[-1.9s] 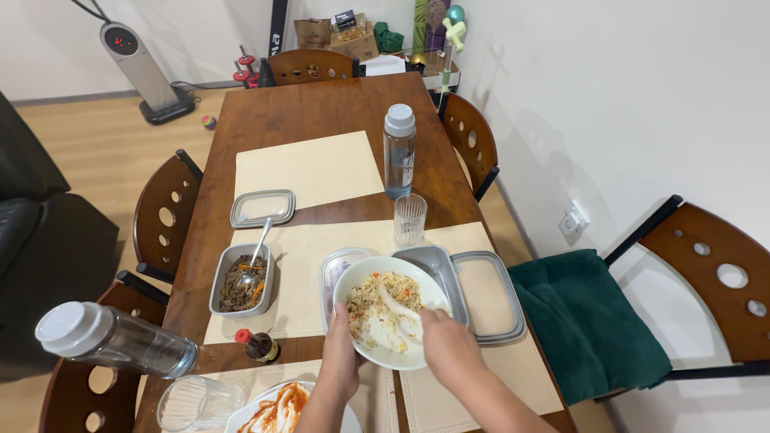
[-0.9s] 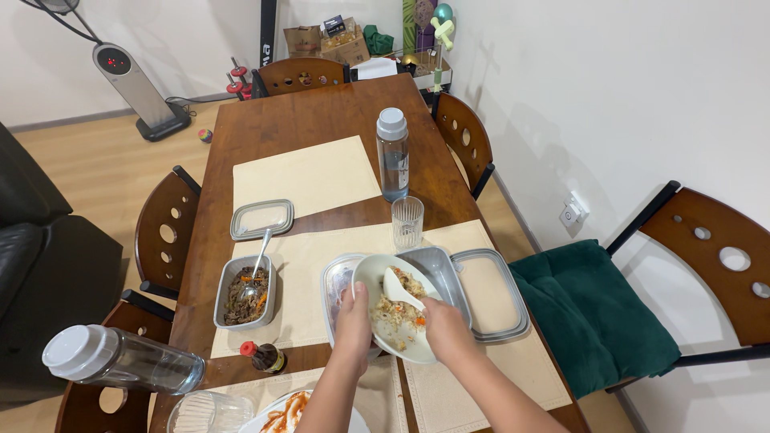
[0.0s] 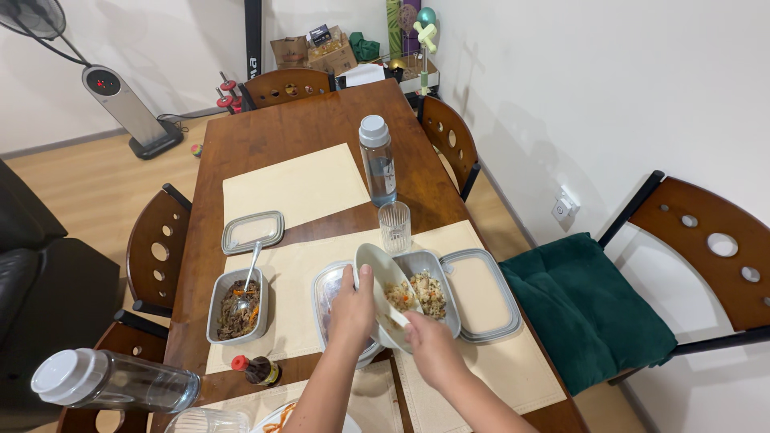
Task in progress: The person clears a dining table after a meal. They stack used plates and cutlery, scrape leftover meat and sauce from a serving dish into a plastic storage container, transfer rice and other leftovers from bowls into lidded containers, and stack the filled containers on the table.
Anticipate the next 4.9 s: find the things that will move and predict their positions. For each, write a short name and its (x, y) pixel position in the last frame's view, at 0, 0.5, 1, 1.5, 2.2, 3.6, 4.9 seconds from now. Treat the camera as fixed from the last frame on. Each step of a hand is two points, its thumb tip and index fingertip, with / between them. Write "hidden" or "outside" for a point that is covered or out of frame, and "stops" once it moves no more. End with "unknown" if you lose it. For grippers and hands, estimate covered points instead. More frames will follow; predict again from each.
white bowl: (386, 297) (387, 297) (387, 291) (387, 299) (393, 300) (389, 294) (439, 416)
white plastic rice paddle: (392, 312) (394, 304) (390, 323) (405, 314) (397, 310) (417, 320) (373, 316)
left hand: (366, 269)/(348, 266) (365, 268)/(345, 262) (363, 264)/(345, 255) (366, 267)/(346, 260) (377, 259)/(357, 260) (384, 279)/(361, 247) (405, 416)/(390, 405)
right hand: (410, 325)/(403, 320) (424, 332)/(413, 328) (424, 341)/(414, 337) (425, 334)/(418, 329) (414, 323)/(408, 315) (451, 336)/(447, 327) (399, 347)/(392, 323)

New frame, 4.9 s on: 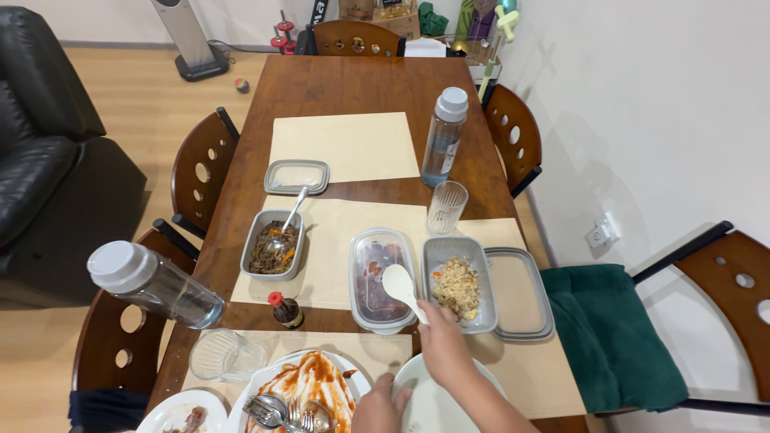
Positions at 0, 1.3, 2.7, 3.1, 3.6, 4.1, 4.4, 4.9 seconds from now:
white bowl: (443, 401) (448, 378) stops
white plastic rice paddle: (403, 289) (300, 392) hidden hidden hidden hidden hidden hidden
large grey-rimmed container lid: (517, 292) (521, 298) (459, 284) (460, 285) (458, 287) (462, 278) stops
small grey container of meat and carrots: (273, 245) (273, 245) (273, 245) (273, 245) (273, 245) (273, 245) (273, 245) (314, 245)
left hand: (405, 392)/(391, 377) (342, 406)/(338, 402) (443, 319)/(424, 291) (464, 303)/(440, 253) (447, 280)/(433, 242) (277, 222)/(270, 220) (289, 202)/(289, 199) (286, 246)/(287, 246)
right hand: (423, 325)/(421, 301) (550, 316)/(562, 316) (489, 304)/(496, 291) (466, 273)/(474, 247) (461, 274)/(470, 247) (465, 302)/(470, 277) (446, 296)/(448, 278) (377, 234)/(376, 218)

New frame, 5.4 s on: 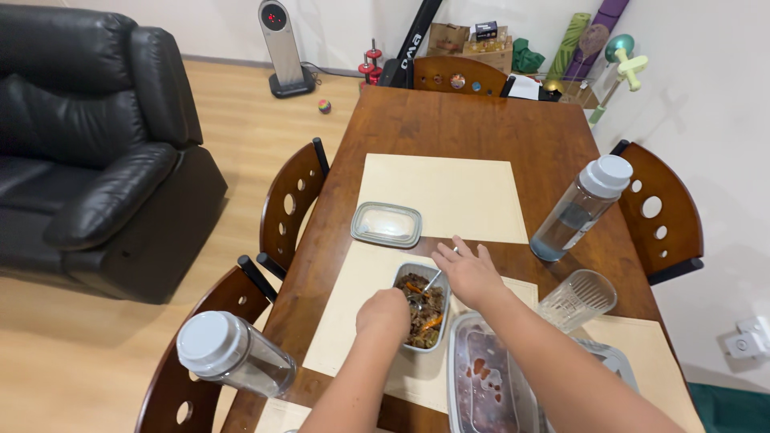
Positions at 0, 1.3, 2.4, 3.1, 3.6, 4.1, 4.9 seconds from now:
small grey container of meat and carrots: (420, 308) (419, 299) (419, 299) (419, 299) (423, 299) (401, 298) (398, 300)
small grey-rimmed container lid: (386, 225) (386, 225) (386, 225) (386, 225) (387, 231) (380, 240) (386, 242)
metal serving spoon: (430, 285) outside hidden hidden hidden hidden hidden
left hand: (393, 315)/(394, 312) (394, 301)/(384, 295) (411, 428)/(401, 399) (351, 226)/(350, 226) (349, 230)/(347, 230) (334, 239)/(331, 240) (349, 245)/(340, 240)
right hand: (454, 270)/(437, 256) outside outside (457, 298)/(463, 295) (454, 285)/(456, 294) (435, 292)/(434, 290) (456, 290)/(457, 283)

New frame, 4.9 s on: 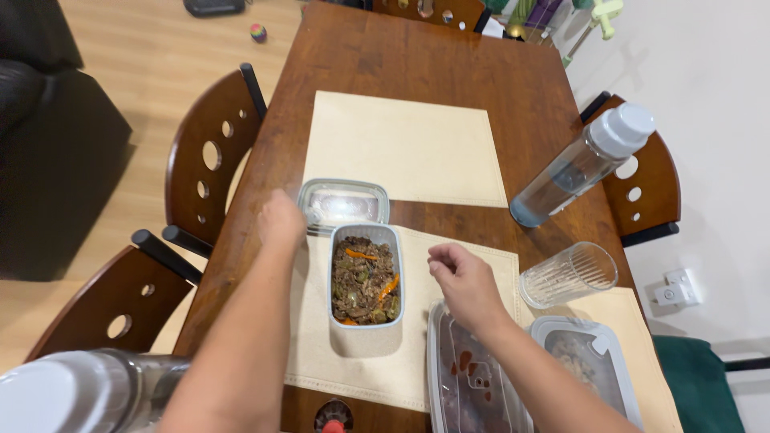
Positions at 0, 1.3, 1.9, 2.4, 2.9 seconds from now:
small grey-rimmed container lid: (344, 206) (374, 262) (367, 273) stops
left hand: (296, 208)/(285, 203) (342, 269)/(329, 273) (341, 274)/(325, 281) (362, 323)/(350, 237) (404, 357)/(398, 288)
right hand: (432, 264)/(431, 255) (410, 290)/(411, 277) (405, 299)/(407, 284) (386, 318)/(383, 238) (419, 352)/(426, 285)

